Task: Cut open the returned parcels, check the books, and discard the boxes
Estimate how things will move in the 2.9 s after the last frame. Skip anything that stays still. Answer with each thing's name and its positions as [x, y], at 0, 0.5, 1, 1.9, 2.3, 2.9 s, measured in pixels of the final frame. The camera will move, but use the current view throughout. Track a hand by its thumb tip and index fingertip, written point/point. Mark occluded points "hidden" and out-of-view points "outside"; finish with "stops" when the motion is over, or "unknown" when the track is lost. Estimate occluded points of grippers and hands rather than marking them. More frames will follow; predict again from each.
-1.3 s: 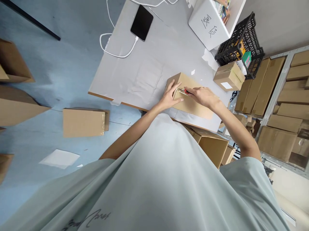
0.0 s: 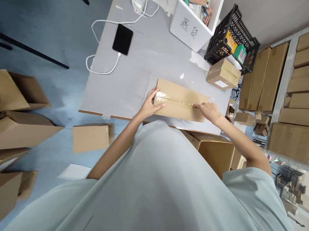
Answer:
long taped cardboard box: [181, 101] [178, 101] [168, 103] [194, 110] [193, 111] [190, 109]
red and black utility knife: [196, 106] [216, 115] [196, 114] [218, 112] [207, 113] [182, 115]
left hand: [166, 105]/[160, 89] [164, 103]/[154, 87] [143, 97]/[132, 86] [178, 91]/[178, 84] [183, 97]/[183, 90] [183, 99]/[183, 92]
right hand: [203, 107]/[196, 106] [214, 116]/[214, 116] [198, 111]/[191, 111] [218, 112]/[214, 111] unknown

